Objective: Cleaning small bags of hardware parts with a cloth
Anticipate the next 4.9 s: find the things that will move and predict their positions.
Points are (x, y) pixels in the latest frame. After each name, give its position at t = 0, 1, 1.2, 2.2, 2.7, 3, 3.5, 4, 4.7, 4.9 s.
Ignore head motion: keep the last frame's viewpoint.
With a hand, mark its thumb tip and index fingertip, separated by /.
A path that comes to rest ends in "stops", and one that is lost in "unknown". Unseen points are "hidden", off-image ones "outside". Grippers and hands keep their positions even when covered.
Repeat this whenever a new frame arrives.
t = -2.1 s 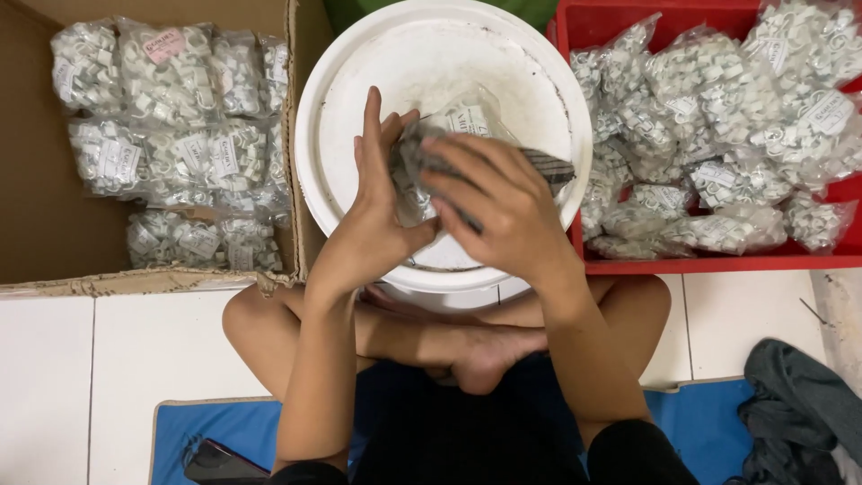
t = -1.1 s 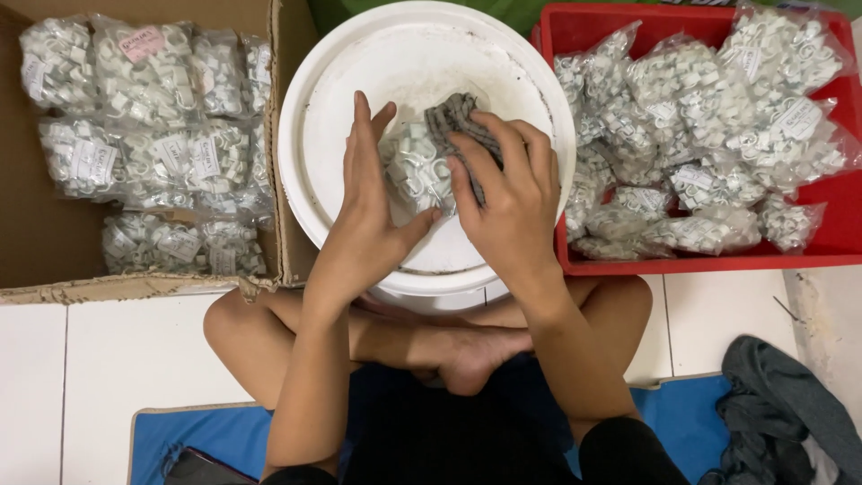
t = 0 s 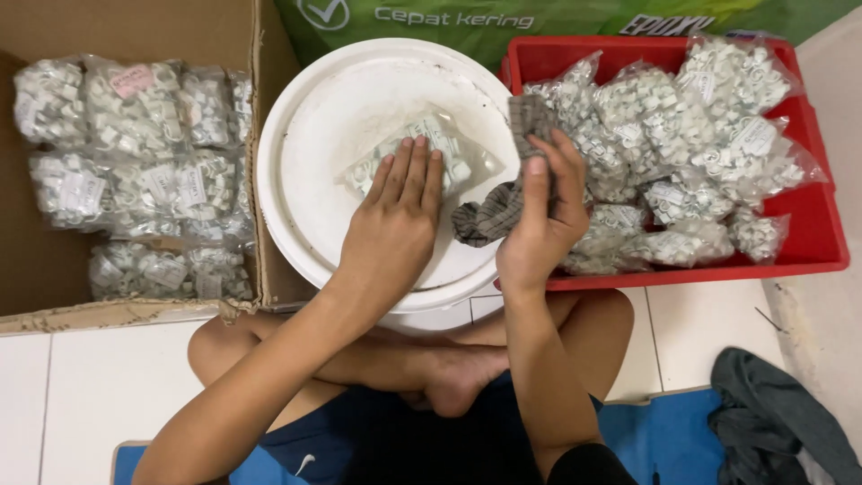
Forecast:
gray striped cloth: (512, 182) (473, 159) (445, 152) (427, 204) (449, 153) (441, 161) (428, 183) (443, 220) (427, 197) (436, 157)
clear bag of white cable clips: (420, 162) (426, 180) (413, 187) (422, 176) (415, 188) (416, 189) (419, 189) (423, 184) (422, 185) (417, 195)
left hand: (428, 196)/(439, 152) (433, 214)/(411, 135) (433, 213)/(402, 133) (440, 234)/(374, 121) (437, 238)/(368, 123) (440, 238)/(367, 122) (440, 245)/(366, 127) (446, 254)/(370, 128) (443, 255)/(361, 127) (445, 254)/(350, 127)
right hand: (538, 161)/(534, 141) (476, 151)/(466, 135) (441, 161)/(430, 146) (436, 209)/(413, 211) (441, 178)/(429, 154) (452, 182)/(435, 136) (417, 197)/(409, 165) (442, 225)/(436, 203) (405, 214)/(402, 193) (425, 160)/(426, 135)

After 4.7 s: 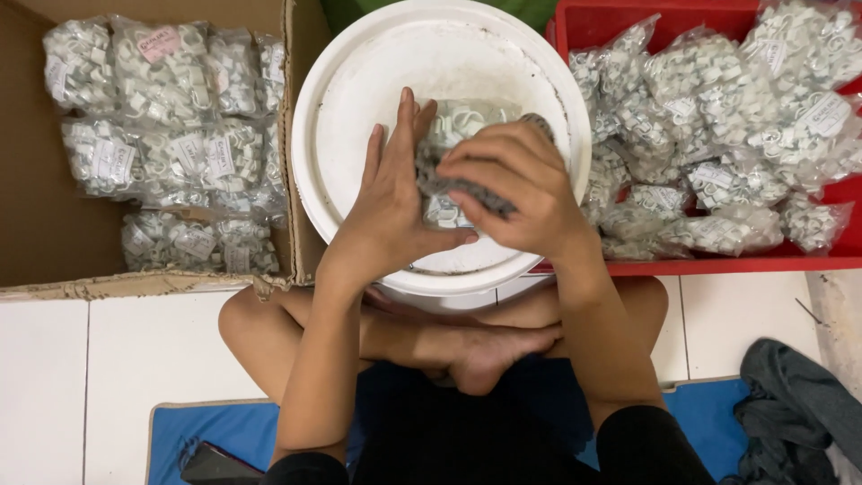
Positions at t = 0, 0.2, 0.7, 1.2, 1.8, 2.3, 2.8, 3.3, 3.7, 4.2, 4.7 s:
gray striped cloth: (471, 175) (482, 131) (500, 150) (496, 174) (509, 150) (491, 149) (501, 155) (502, 161) (518, 193) (517, 136) (541, 203)
left hand: (481, 237)/(404, 97) (484, 237)/(393, 97) (484, 239)/(404, 99) (479, 236)/(406, 97) (484, 236)/(411, 94) (483, 234)/(412, 91) (484, 234)/(414, 91) (480, 229)/(429, 104) (475, 239)/(451, 122) (475, 237)/(452, 128) (473, 235)/(453, 129)
right hand: (446, 193)/(444, 170) (470, 135)/(472, 107) (485, 142)/(490, 140) (459, 164)/(466, 165) (498, 139)/(503, 140) (467, 147)/(469, 124) (489, 148)/(485, 133) (491, 154)/(490, 137) (490, 193)/(490, 174) (492, 127)/(504, 121) (498, 210)/(506, 212)

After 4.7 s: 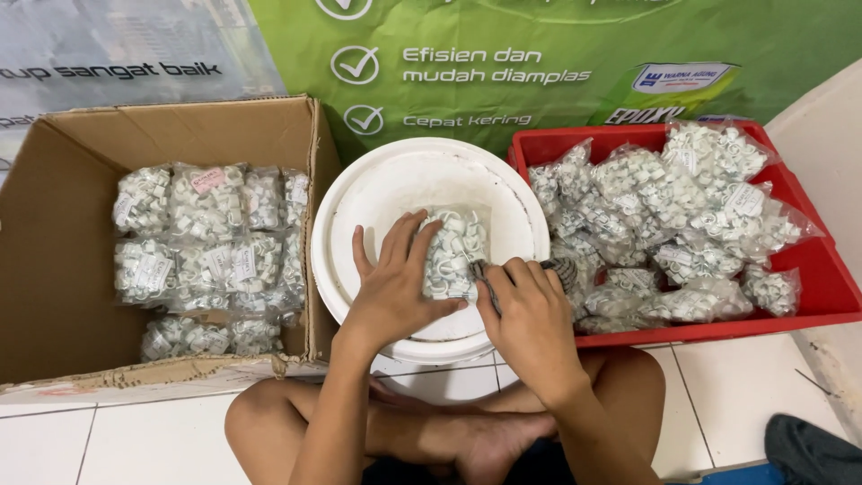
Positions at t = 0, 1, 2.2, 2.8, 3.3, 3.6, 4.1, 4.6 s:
gray striped cloth: (512, 273) (492, 236) (526, 246) (517, 243) (490, 249) (473, 217) (469, 213) (477, 232)
clear bag of white cable clips: (448, 253) (461, 258) (434, 231) (442, 232) (448, 237) (453, 245) (452, 243) (446, 241)
left hand: (462, 306)/(439, 224) (463, 307)/(455, 217) (448, 282)/(409, 239) (412, 258)/(433, 204) (477, 274)/(435, 207) stops
right hand: (478, 282)/(486, 284) (483, 232)/(489, 226) (531, 218)/(534, 208) (515, 218)/(518, 208) (470, 244)/(467, 229) (457, 207)/(452, 201) (459, 204)/(455, 197) (462, 228)/(460, 217)

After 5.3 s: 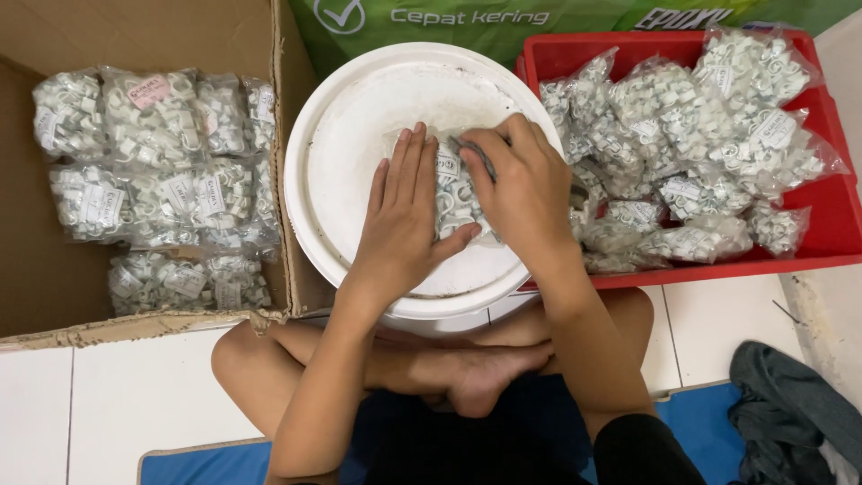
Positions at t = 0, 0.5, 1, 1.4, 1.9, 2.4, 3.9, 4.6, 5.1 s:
gray striped cloth: (478, 156) (491, 185) (493, 214) (486, 176) (481, 158) (499, 218) (496, 162) (501, 173) (528, 248)
left hand: (480, 229)/(431, 144) (480, 227)/(431, 141) (477, 230)/(426, 141) (475, 230)/(423, 140) (479, 230)/(431, 154) (480, 231)/(435, 165) (479, 235)/(446, 155) stops
right hand: (464, 149)/(467, 140) (467, 176)/(464, 162) (474, 209)/(469, 201) (455, 163)/(452, 162) (449, 142)/(448, 139) (477, 210)/(476, 205) (478, 151)/(479, 144) (480, 156)/(474, 149) (497, 257)/(491, 254)

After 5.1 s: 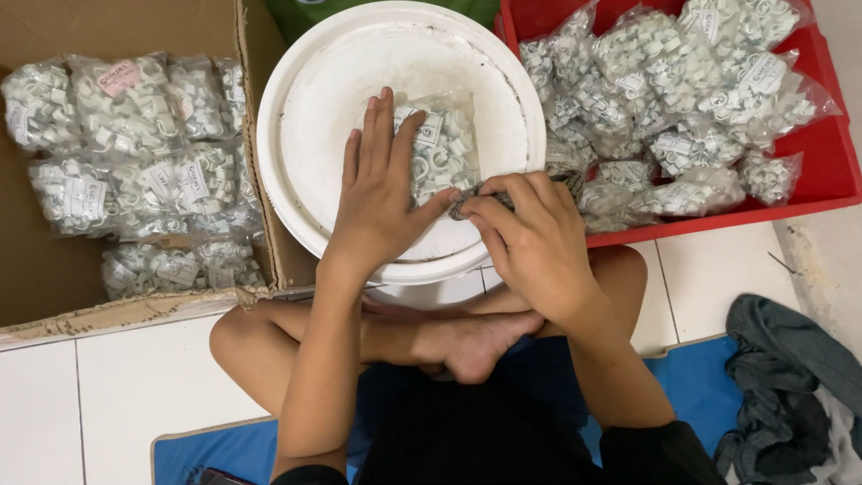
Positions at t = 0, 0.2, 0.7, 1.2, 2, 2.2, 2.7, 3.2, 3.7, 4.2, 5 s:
gray striped cloth: (505, 202) (487, 168) (499, 185) (476, 163) (516, 182) (531, 180) (540, 174) (396, 130) (404, 118) (407, 122) (435, 127)
clear bag of white cable clips: (431, 148) (429, 153) (419, 140) (415, 141) (425, 147) (424, 144) (415, 179) (405, 186) (413, 190) (416, 192) (414, 169)
left hand: (458, 196)/(422, 116) (453, 188)/(422, 110) (441, 170)/(399, 98) (448, 175)/(400, 100) (406, 154)/(459, 124) (418, 150)/(448, 121) (427, 188)/(350, 155) (420, 186)/(367, 147) (418, 176)/(369, 138) (439, 202)/(386, 143) (427, 189)/(367, 130)
right hand: (475, 214)/(469, 211) (474, 154)/(465, 152) (496, 194)/(461, 189) (458, 152)/(448, 149) (503, 197)/(515, 159) (519, 185)/(552, 173) (530, 184)/(545, 146) (415, 183)/(384, 146) (414, 164)/(392, 129) (416, 163)/(386, 124) (438, 182)/(411, 137)

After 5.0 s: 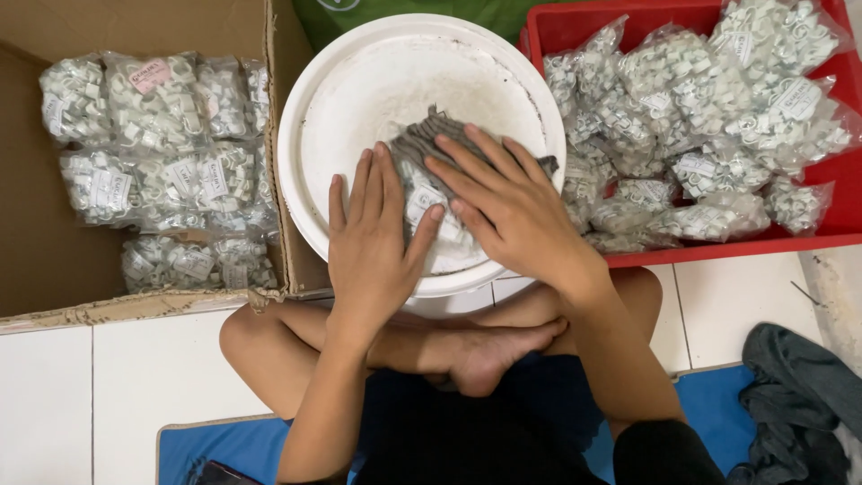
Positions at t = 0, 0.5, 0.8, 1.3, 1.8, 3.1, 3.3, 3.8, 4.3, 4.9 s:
gray striped cloth: (451, 148) (456, 145) (480, 208) (412, 149) (435, 196) (415, 162) (418, 164) (412, 169) (424, 151) (441, 223)
clear bag of white cable clips: (428, 189) (419, 166) (421, 159) (425, 164) (421, 151) (421, 171) (421, 174) (411, 168) (411, 164) (415, 159)
left hand: (440, 209)/(384, 147) (448, 224)/(401, 155) (454, 228)/(396, 152) (431, 218)/(351, 163) (436, 232)/(346, 160) (428, 225)/(362, 159) (425, 232)/(366, 158) (431, 227)/(374, 156) (439, 228)/(372, 153) (437, 240)/(351, 150)
right hand: (452, 203)/(427, 157) (469, 210)/(434, 165) (483, 225)/(470, 195) (412, 209)/(387, 171) (433, 241)/(415, 224) (406, 210)/(396, 166) (404, 220)/(396, 167) (410, 210)/(395, 175) (416, 190)/(410, 154) (451, 212)/(445, 227)

